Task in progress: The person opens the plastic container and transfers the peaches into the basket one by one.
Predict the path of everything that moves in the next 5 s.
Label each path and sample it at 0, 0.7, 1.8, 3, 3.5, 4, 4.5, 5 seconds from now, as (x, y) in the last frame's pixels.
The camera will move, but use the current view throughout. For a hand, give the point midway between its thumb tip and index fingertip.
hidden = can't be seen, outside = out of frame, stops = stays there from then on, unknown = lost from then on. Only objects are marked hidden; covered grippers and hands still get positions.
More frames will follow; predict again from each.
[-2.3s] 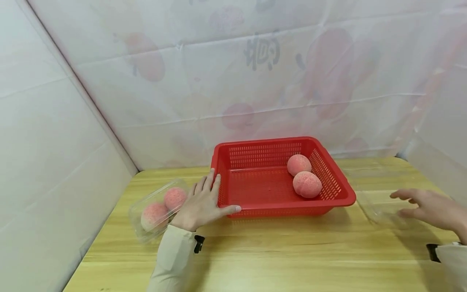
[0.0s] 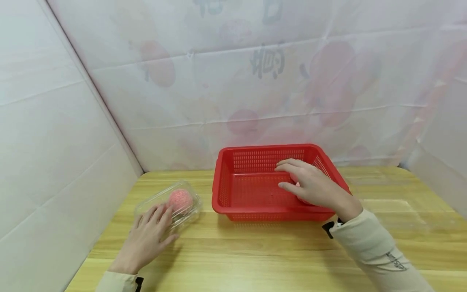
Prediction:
left hand: (181, 222) (169, 224) stops
right hand: (286, 179) (259, 181) (222, 193) (192, 222) (198, 222) stops

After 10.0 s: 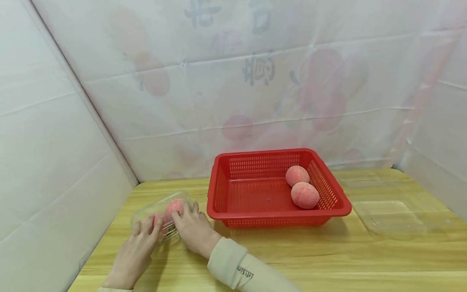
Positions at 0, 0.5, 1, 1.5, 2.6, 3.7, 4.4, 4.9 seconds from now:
left hand: (157, 236) (158, 236) (157, 236) (158, 235) (157, 230) (155, 208) (157, 223) (160, 230)
right hand: (186, 220) (188, 213) (189, 212) (189, 211) (190, 206) (199, 227) (199, 232) (198, 234)

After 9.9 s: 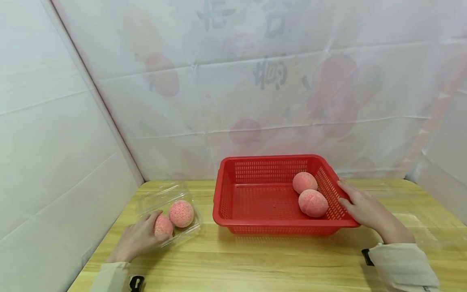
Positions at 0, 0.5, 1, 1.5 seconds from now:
pink peach: (162, 228) (159, 224) (159, 208) (168, 202)
left hand: (173, 225) (172, 221) (170, 206) (179, 200)

